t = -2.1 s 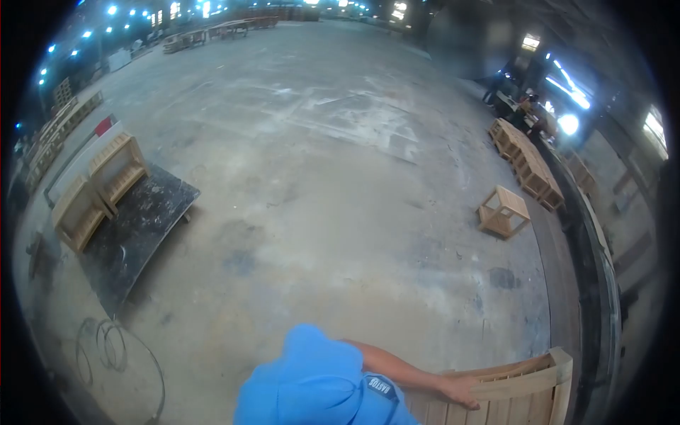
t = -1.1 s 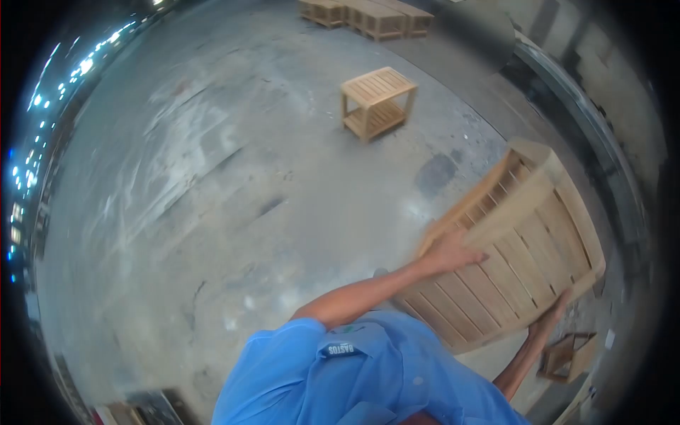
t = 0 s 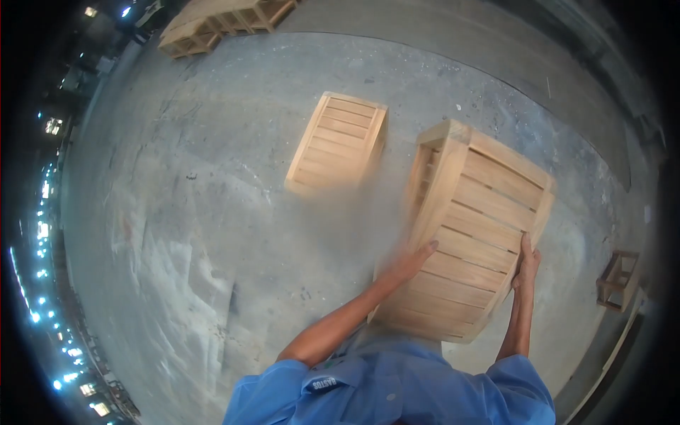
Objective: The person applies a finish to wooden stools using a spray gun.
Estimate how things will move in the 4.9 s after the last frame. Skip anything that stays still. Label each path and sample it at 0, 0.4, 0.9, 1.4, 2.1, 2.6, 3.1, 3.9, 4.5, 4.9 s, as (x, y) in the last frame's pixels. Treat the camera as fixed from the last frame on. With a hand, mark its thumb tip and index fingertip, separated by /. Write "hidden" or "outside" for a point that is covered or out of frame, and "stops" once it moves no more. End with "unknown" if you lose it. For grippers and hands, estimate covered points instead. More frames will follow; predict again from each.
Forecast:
slatted wooden stool: (467, 234) (461, 233) (441, 222) (365, 195) stops
left hand: (437, 246)/(425, 235) (448, 248)/(439, 242) (455, 233)/(443, 229) (400, 322)/(391, 311) (365, 328)/(362, 322) (339, 386)/(342, 382) outside outside outside outside
right hand: (527, 237)/(520, 236) (522, 241)/(516, 239) (517, 232)/(511, 232) (486, 325)/(491, 321) (317, 410)/(312, 404) (242, 378)/(243, 372) (253, 382)/(255, 378) outside outside outside

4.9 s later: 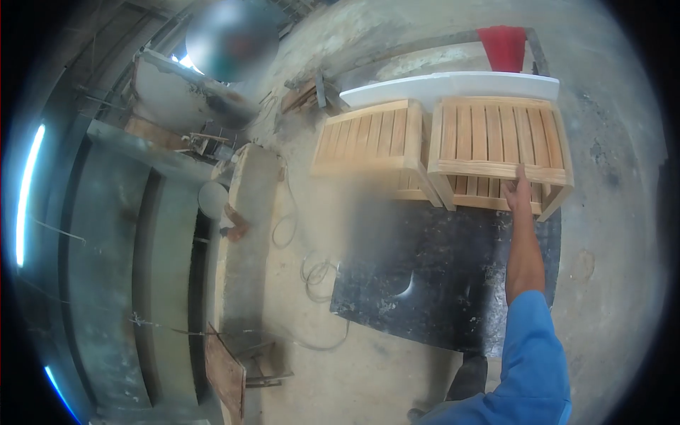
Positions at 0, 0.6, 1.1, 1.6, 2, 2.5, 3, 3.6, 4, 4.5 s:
slatted wooden stool: (499, 149) (506, 208) (499, 300) (412, 342) (300, 399) (216, 408) (187, 388) (184, 377) (184, 376) (179, 373)
metal spray gun with hose: (138, 320) (138, 320) (138, 320) (138, 320) (138, 320) (138, 320) (138, 320) (138, 320) (138, 322) (126, 330)
left hand: (349, 424)/(348, 421) (354, 391)/(351, 389) (430, 329)/(422, 330) (317, 390)/(330, 392) outside outside (179, 415)/(183, 414) (177, 400)/(180, 401) stops
right hand: (522, 167)/(517, 173) (531, 241)/(528, 237) (572, 297)/(579, 294) (467, 348)/(472, 342) (288, 412)/(296, 403) (202, 392)/(204, 386) (177, 376)/(180, 371) (155, 352)/(153, 344) (143, 326)/(135, 325) (124, 341)/(123, 338)

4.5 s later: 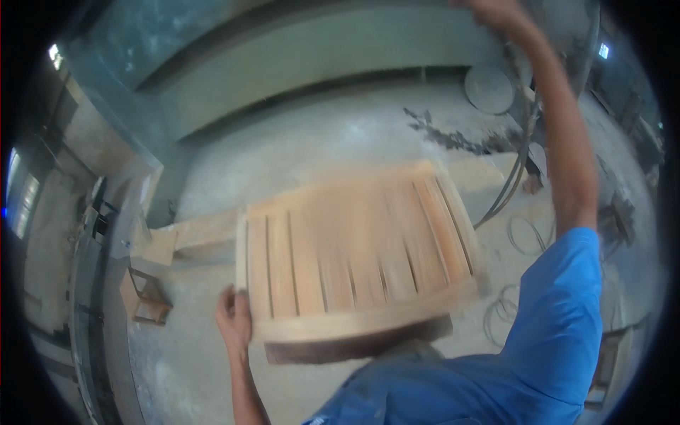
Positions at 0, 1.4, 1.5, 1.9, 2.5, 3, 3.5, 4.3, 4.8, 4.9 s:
slatted wooden stool: (356, 255) (366, 367) (370, 354) (356, 331) (338, 334) (351, 345) (354, 352) (343, 351) (334, 341) (330, 342)
metal spray gun with hose: (483, 6) (434, 397) (420, 386) (356, 327) (346, 284) (360, 324) (380, 342) (394, 348) (349, 355) (370, 348)
brown square turntable: (356, 343) (356, 343) (356, 343) (356, 343) (356, 343) (356, 343) (356, 343) (356, 343) (335, 344) (340, 341)
left hand: (240, 294)/(234, 287) (245, 337)/(220, 313) (264, 310)/(237, 284) (286, 290)/(259, 266) (282, 288)/(251, 265) (279, 290)/(246, 268) (277, 291)/(245, 270) (274, 293)/(242, 273) stops
right hand: outside (430, 417)/(428, 396) (415, 406)/(413, 385) (350, 337)/(355, 338) (324, 282)/(328, 275) (352, 340)/(354, 330) (370, 360)/(370, 340) (381, 367)/(386, 346) (343, 367)/(346, 348) (361, 359)/(364, 347)

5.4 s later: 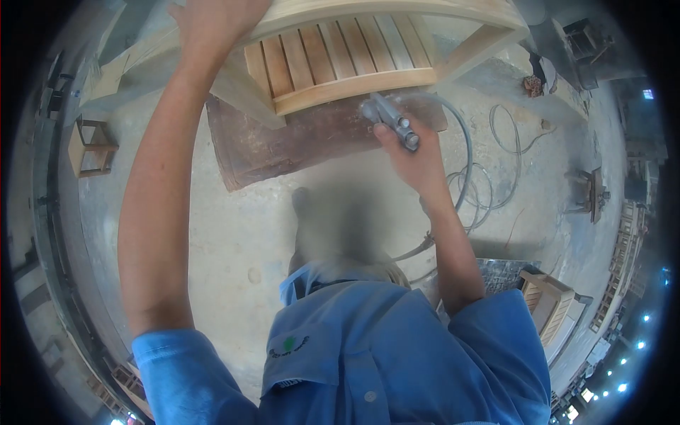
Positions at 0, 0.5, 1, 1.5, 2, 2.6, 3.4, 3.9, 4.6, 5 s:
slatted wooden stool: (345, 48) (344, 42) (361, 52) (373, 43) (388, 39) (379, 33) (321, 15) (341, 7) (369, 8) (387, 35)
metal spray gun with hose: (390, 119) (396, 40) (424, 112) (431, 122) (473, 108) (483, 108) (413, 78) (423, 22) (399, 44) (435, 136)
brown square turntable: (317, 133) (315, 131) (315, 132) (320, 134) (324, 133) (326, 131) (315, 126) (310, 121) (316, 123) (329, 109)
left hand: outside outside outside outside outside outside outside outside (318, 6)/outside outside
right hand: (376, 129)/(384, 108) (378, 44)/(387, 28) (407, 124)/(421, 100) (420, 129)/(429, 108) (462, 110)/(469, 96) (471, 111)/(479, 99) (398, 84)/(408, 69) (410, 22)/(421, 20) (387, 47)/(395, 33) (429, 144)/(430, 119)

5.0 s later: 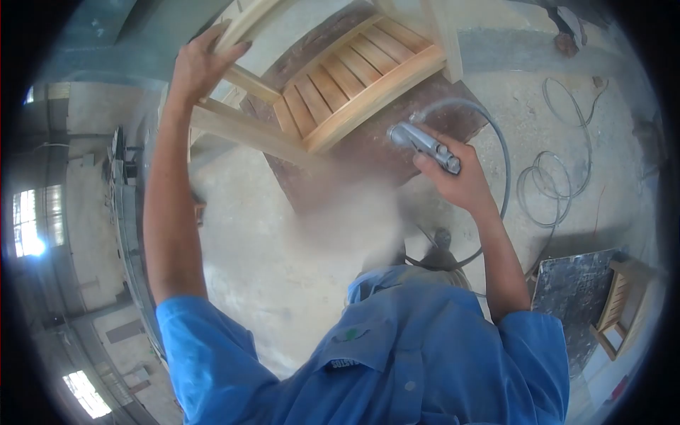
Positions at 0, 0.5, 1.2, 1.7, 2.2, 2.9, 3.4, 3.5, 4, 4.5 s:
slatted wooden stool: (319, 74) (290, 69) (259, 63) (250, 67) (204, 83) (281, 82) (319, 70) (307, 71) (179, 116) (182, 137)
metal spray gun with hose: (423, 146) (301, 87) (381, 48) (417, 54) (407, 68) (523, 183) (482, 174) (474, 163) (406, 155) (349, 207)
left hand: (247, 44)/(226, 25) (227, 29)/(219, 19) (213, 17)/(207, 12) (213, 21)/(206, 9) (185, 82)/(166, 78) (210, 100)/(200, 99) (215, 99)/(203, 98) (216, 101)/(204, 100) (220, 116)/(206, 114) (223, 132)/(214, 120)
right hand: (415, 158)/(415, 128) (289, 109)/(294, 76) (358, 63)/(381, 25) (400, 60)/(420, 36) (374, 83)/(406, 37) (511, 188)/(532, 163) (466, 181)/(489, 156) (460, 174)/(481, 150) (393, 166)/(415, 133) (333, 214)/(357, 177)

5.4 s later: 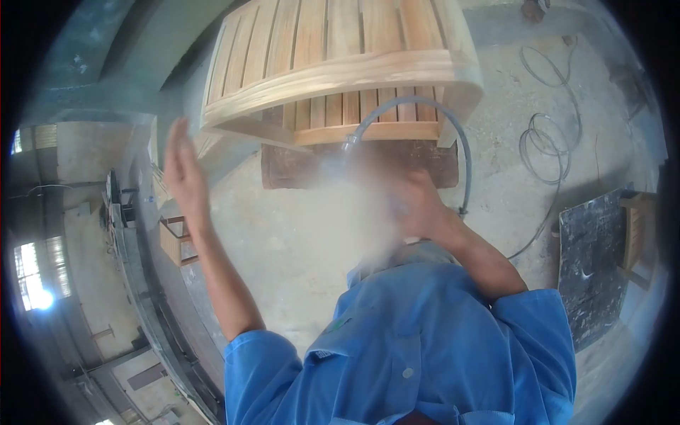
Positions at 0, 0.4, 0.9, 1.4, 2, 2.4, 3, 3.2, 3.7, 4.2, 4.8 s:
slatted wooden stool: (340, 72) (314, 86) (294, 130) (303, 198) (292, 214) (292, 214) (238, 192) (235, 171) (232, 166) (242, 156) (241, 61)
metal spray gun with hose: (361, 175) (387, 251) (422, 314) (467, 341) (465, 310) (402, 346) (376, 252) (348, 224) (300, 216) (390, 243) (403, 225)
brown square turntable: (356, 159) (335, 161) (344, 128) (391, 134) (377, 154) stops
left hand: (188, 138)/(181, 120) (237, 110)/(234, 88) (295, 195)/(307, 178) (274, 215)/(283, 197) (306, 263)/(314, 255) (336, 305)/(340, 304) (257, 208)/(250, 188) (259, 202)/(256, 185) (262, 204)/(258, 184) (239, 165)/(238, 156) (151, 60)/(167, 68)
right hand: (363, 214)/(354, 168) (375, 262)/(368, 229) (414, 335)/(431, 300) (449, 352)/(475, 329) (453, 323)/(468, 299) (403, 357)/(394, 336) (360, 267)/(378, 239) (334, 234)/(353, 208) (295, 235)/(310, 209) (379, 257)/(393, 231) (383, 250)/(403, 207)

